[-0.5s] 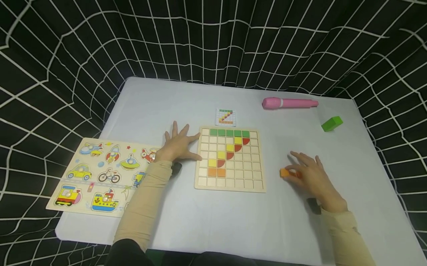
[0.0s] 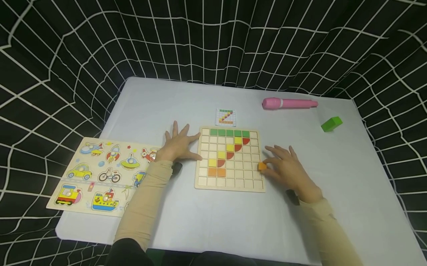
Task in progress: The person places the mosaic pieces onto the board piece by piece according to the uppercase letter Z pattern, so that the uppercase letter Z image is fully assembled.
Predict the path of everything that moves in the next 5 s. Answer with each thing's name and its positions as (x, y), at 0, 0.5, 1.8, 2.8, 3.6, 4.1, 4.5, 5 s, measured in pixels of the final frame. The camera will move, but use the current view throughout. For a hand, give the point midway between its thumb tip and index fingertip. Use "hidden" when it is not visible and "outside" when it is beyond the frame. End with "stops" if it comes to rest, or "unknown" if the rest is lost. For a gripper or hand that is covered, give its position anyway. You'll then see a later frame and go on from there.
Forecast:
orange square mosaic tile: (262, 167) (238, 170) (230, 173) stops
orange square mosaic tile: (293, 175) (293, 175) (293, 175) (292, 175) (288, 172) (267, 167) (247, 169) (240, 172)
right hand: (268, 168) (244, 171) (247, 165) (291, 173) (295, 175) (273, 170) (254, 171) (246, 174)

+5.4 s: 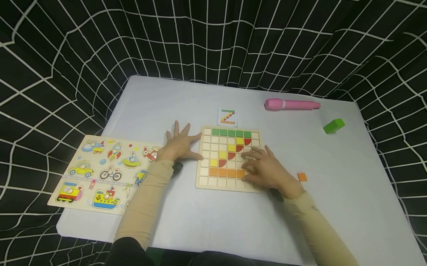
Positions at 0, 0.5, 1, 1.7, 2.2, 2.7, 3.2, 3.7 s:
orange square mosaic tile: (302, 177) hidden hidden (303, 177) (300, 175) (283, 166) (260, 167) hidden
right hand: (248, 173) (269, 163) (297, 170) (307, 178) (305, 175) (288, 167) (265, 168) unknown

